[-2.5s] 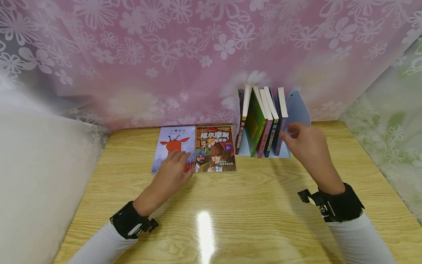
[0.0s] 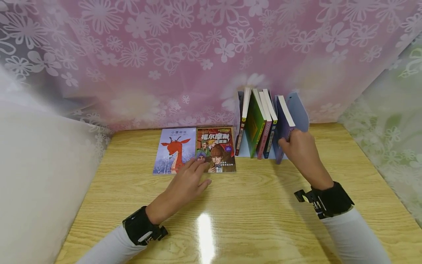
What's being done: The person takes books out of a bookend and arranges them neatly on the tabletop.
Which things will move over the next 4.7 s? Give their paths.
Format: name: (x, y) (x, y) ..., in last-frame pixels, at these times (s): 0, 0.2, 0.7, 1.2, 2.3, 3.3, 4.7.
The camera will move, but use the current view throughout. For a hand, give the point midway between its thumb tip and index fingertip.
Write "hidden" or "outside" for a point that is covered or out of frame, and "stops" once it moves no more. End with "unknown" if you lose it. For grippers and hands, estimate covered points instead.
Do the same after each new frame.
purple and white book: (284, 126) (285, 127) (286, 130) (286, 133) (285, 147) (274, 157) (261, 156)
left hand: (212, 172) (214, 172) (218, 174) (222, 172) (242, 176) (260, 180) (250, 176)
right hand: (290, 143) (291, 145) (293, 148) (294, 150) (291, 161) (278, 167) (253, 172)

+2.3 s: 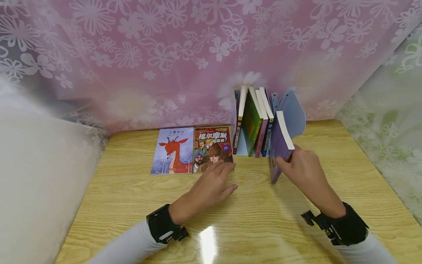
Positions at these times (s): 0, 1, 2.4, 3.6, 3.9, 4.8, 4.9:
purple and white book: (281, 145) (271, 155) (257, 155) (241, 156) (235, 157) (215, 156) (213, 155)
left hand: (239, 174) (257, 179) (246, 175) (224, 173) (214, 175) (194, 168) (192, 167)
right hand: (287, 159) (275, 165) (249, 171) (262, 160) (254, 166) (242, 175) (240, 172)

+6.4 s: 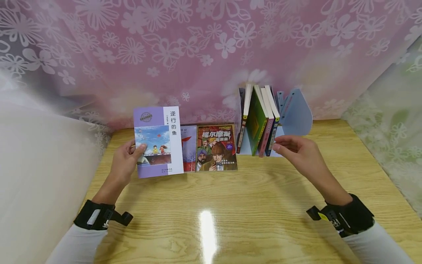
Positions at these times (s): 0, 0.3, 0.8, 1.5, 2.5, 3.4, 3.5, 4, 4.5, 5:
purple and white book: (159, 142) (150, 143) (140, 145) (136, 148) stops
blue Wimpy Kid book: (274, 118) (274, 118) (274, 118) (274, 118) (274, 118) (276, 119) (277, 120) (279, 123) (281, 128) (284, 133)
left hand: (146, 141) (138, 140) (130, 142) (127, 142) (130, 153) (132, 150) (133, 147) (148, 139) (161, 140) (171, 144)
right hand: (277, 144) (281, 138) (281, 132) (279, 131) (277, 128) (280, 131) (281, 133) (284, 136) (287, 139) (288, 143)

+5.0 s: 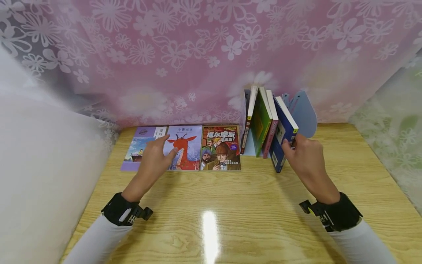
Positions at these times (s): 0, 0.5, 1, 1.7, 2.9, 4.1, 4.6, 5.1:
blue Wimpy Kid book: (284, 133) (285, 137) (285, 145) (289, 153) (273, 157) (245, 162) (241, 162) (237, 159)
left hand: (177, 142) (184, 146) (188, 148) (195, 155) (224, 169) (242, 184) (242, 185) (228, 179)
right hand: (291, 145) (295, 149) (295, 153) (301, 162) (286, 166) (257, 173) (246, 175) (235, 178)

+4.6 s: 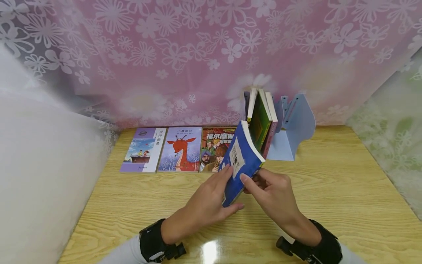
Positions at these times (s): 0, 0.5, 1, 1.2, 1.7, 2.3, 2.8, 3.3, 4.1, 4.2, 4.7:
blue Wimpy Kid book: (241, 162) (237, 160) (236, 162) (235, 162) (236, 163) (213, 161) (186, 161) (161, 164) (134, 181) (132, 182) (125, 191)
left hand: (241, 185) (227, 180) (225, 175) (223, 174) (217, 172) (199, 170) (175, 166) (151, 167) (125, 179) (124, 181) (115, 186)
right hand: (245, 175) (235, 179) (235, 178) (236, 173) (240, 171) (263, 154) (276, 135) (277, 128) (276, 128) stops

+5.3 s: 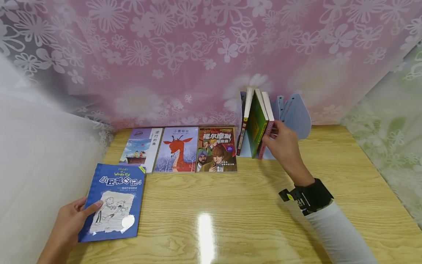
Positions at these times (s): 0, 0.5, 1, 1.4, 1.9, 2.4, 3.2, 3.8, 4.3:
blue Wimpy Kid book: (113, 202) (110, 207) (108, 210) stops
pink book: (267, 122) (268, 122) (268, 122) (269, 123) (269, 123) (269, 123) (270, 129) (272, 137) (275, 143)
left hand: (101, 198) (100, 202) (99, 206) (94, 205) (95, 209) (96, 212) (109, 191) (139, 175) (154, 174)
right hand: (270, 129) (271, 130) (271, 131) (271, 132) (272, 133) (273, 133) (278, 139) (282, 145) (287, 152)

